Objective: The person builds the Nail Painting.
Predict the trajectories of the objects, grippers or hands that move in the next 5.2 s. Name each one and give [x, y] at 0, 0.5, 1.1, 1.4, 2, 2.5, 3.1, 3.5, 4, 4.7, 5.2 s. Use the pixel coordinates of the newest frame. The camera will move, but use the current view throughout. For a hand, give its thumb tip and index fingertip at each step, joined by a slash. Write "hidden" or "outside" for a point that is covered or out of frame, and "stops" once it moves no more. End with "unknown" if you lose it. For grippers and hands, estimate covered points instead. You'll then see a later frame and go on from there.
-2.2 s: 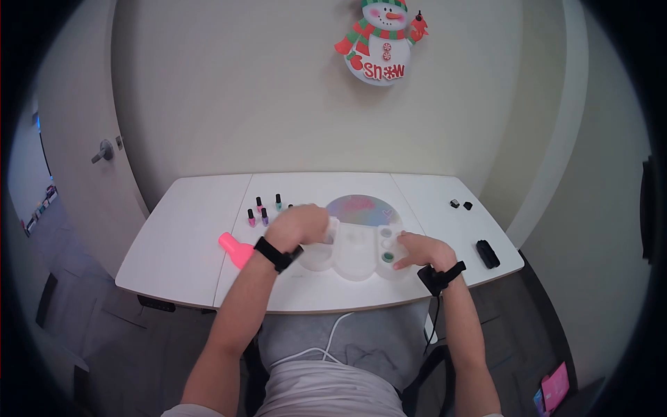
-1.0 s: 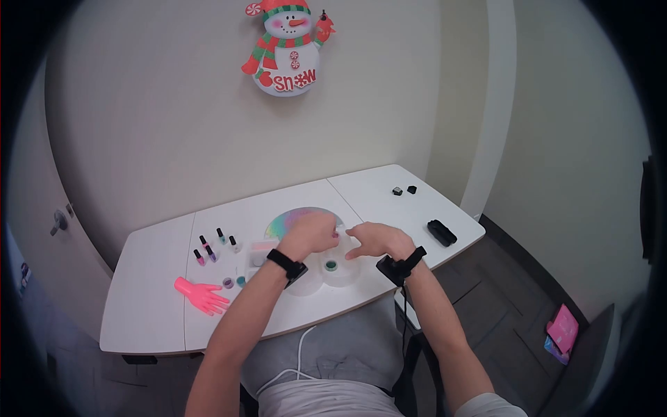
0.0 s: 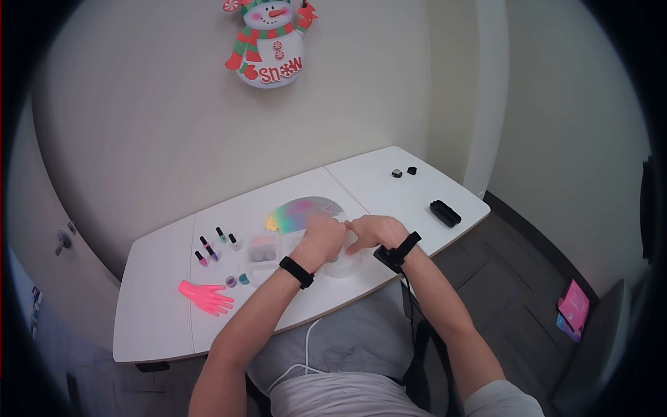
purple glitter pot: [230, 281] [230, 281] [295, 241] [342, 234] stops
teal glitter pot: [243, 278] [243, 278] [243, 278] [243, 278] [243, 278] [243, 278] [263, 245] [349, 251] [349, 255] hidden hidden
left hand: [335, 238]/[338, 230] [225, 266]/[219, 255] [295, 246]/[295, 234] [341, 242]/[342, 231] [344, 241]/[346, 238] [241, 250]/[238, 245] [260, 253]/[255, 244] [344, 256]/[347, 243] [344, 257]/[349, 254] [340, 264]/[347, 244] [345, 275]/[351, 245]
right hand: [349, 254]/[348, 229] [338, 244]/[333, 203] [366, 257]/[339, 221] [366, 254]/[337, 206] [354, 245]/[335, 206] [363, 260]/[339, 227] [350, 243]/[338, 212] [350, 238]/[338, 211] [344, 238]/[340, 209] [344, 242]/[340, 215] [336, 235]/[337, 220]

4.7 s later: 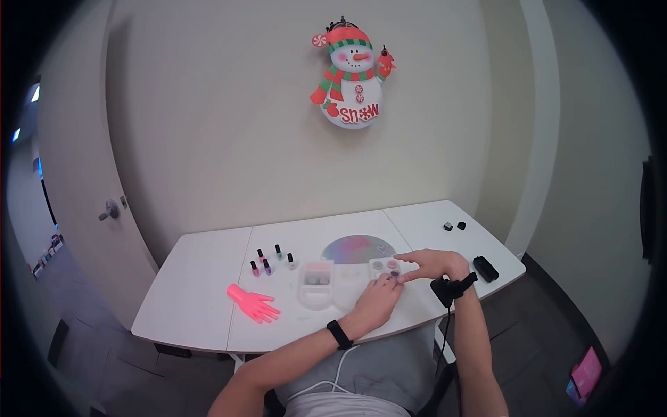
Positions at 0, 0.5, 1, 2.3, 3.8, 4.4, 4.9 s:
holographic semicircular backdrop: [357, 249] [357, 249] [357, 249] [357, 249] [347, 250] [352, 251] [355, 224]
left hand: [389, 299]/[399, 282] [391, 309]/[402, 283] [394, 309]/[400, 285] [347, 259]/[344, 250] [328, 254]/[319, 247] [332, 253]/[320, 247] [320, 238]/[316, 229]
right hand: [398, 280]/[396, 255] [392, 272]/[393, 260] [389, 274]/[391, 263] [382, 265]/[384, 255] [366, 239]/[381, 245] [369, 241]/[388, 237] [383, 226]/[385, 222]

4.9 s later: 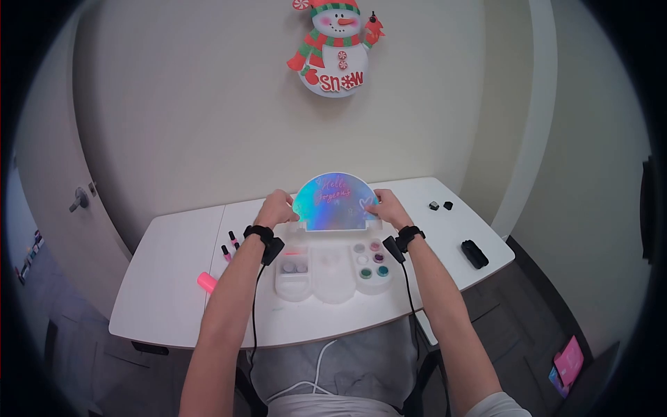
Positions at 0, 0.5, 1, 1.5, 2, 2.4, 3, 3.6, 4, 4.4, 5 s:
holographic semicircular backdrop: [335, 202] [331, 221] [328, 224] [330, 228] [330, 221] stops
hot pink nail polish bottle: [226, 253] [226, 253] [226, 253] [226, 253] [226, 253] [226, 253] [226, 253] hidden hidden hidden [311, 269]
left hand: [296, 217]/[291, 208] [287, 227]/[285, 221] [285, 230]/[284, 224] [285, 238]/[284, 232] [287, 224]/[289, 217] [264, 223]/[265, 215] [320, 259]/[316, 250] [279, 242]/[275, 234] [243, 245]/[238, 231] [227, 257]/[225, 246] [311, 271]/[307, 260]
right hand: [365, 204]/[367, 200] [364, 220]/[369, 217] [365, 222]/[368, 221] [366, 226]/[369, 222] [371, 220]/[371, 208] [381, 215]/[380, 198] [358, 225]/[358, 208] [360, 226]/[362, 212] [354, 227]/[356, 215] [354, 229]/[357, 217] [343, 234]/[345, 217]

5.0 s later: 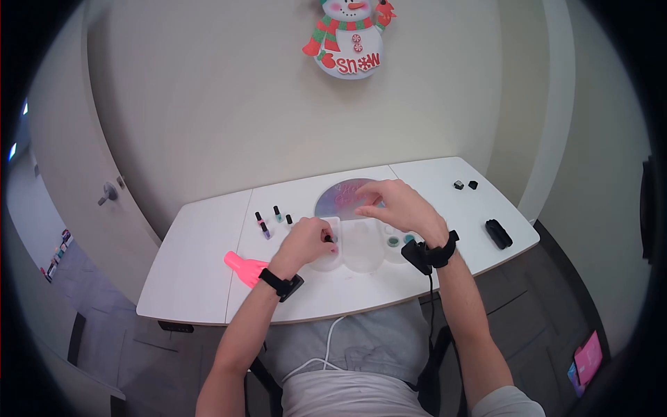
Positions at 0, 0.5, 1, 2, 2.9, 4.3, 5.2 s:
white nail polish bottle: [290, 222] [290, 222] [290, 222] [307, 228] [330, 245] stops
purple nail polish bottle: [265, 230] [265, 230] [265, 230] [265, 230] [265, 230] [279, 234] [322, 248]
left hand: [332, 247]/[328, 236] [334, 249]/[332, 238] [333, 249]/[329, 239] [308, 234]/[307, 225] [335, 250]/[331, 237] [274, 232]/[273, 228] [322, 253]/[316, 243]
right hand: [361, 208]/[363, 192] [358, 205]/[359, 191] [351, 207]/[352, 193] [357, 217]/[357, 202] [357, 224]/[353, 205] [356, 233]/[351, 212] [357, 237]/[349, 216]

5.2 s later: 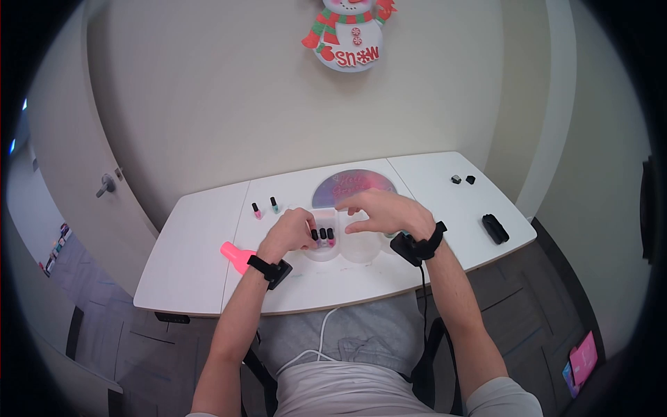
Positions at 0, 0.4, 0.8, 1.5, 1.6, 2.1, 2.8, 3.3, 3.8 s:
teal nail polish bottle: [275, 205] [275, 205] [275, 205] [292, 213] [300, 225] [312, 237] stops
light pink nail polish bottle: [256, 211] [256, 211] [256, 211] [256, 211] [256, 211] [256, 211] [256, 211] [261, 208] [302, 230]
left hand: [316, 244]/[310, 233] [318, 244]/[310, 233] [303, 238]/[300, 223] [285, 214]/[287, 207] [297, 227]/[298, 218] [309, 241]/[309, 228] [298, 232]/[296, 215] [259, 214]/[260, 207] [295, 230]/[302, 224]

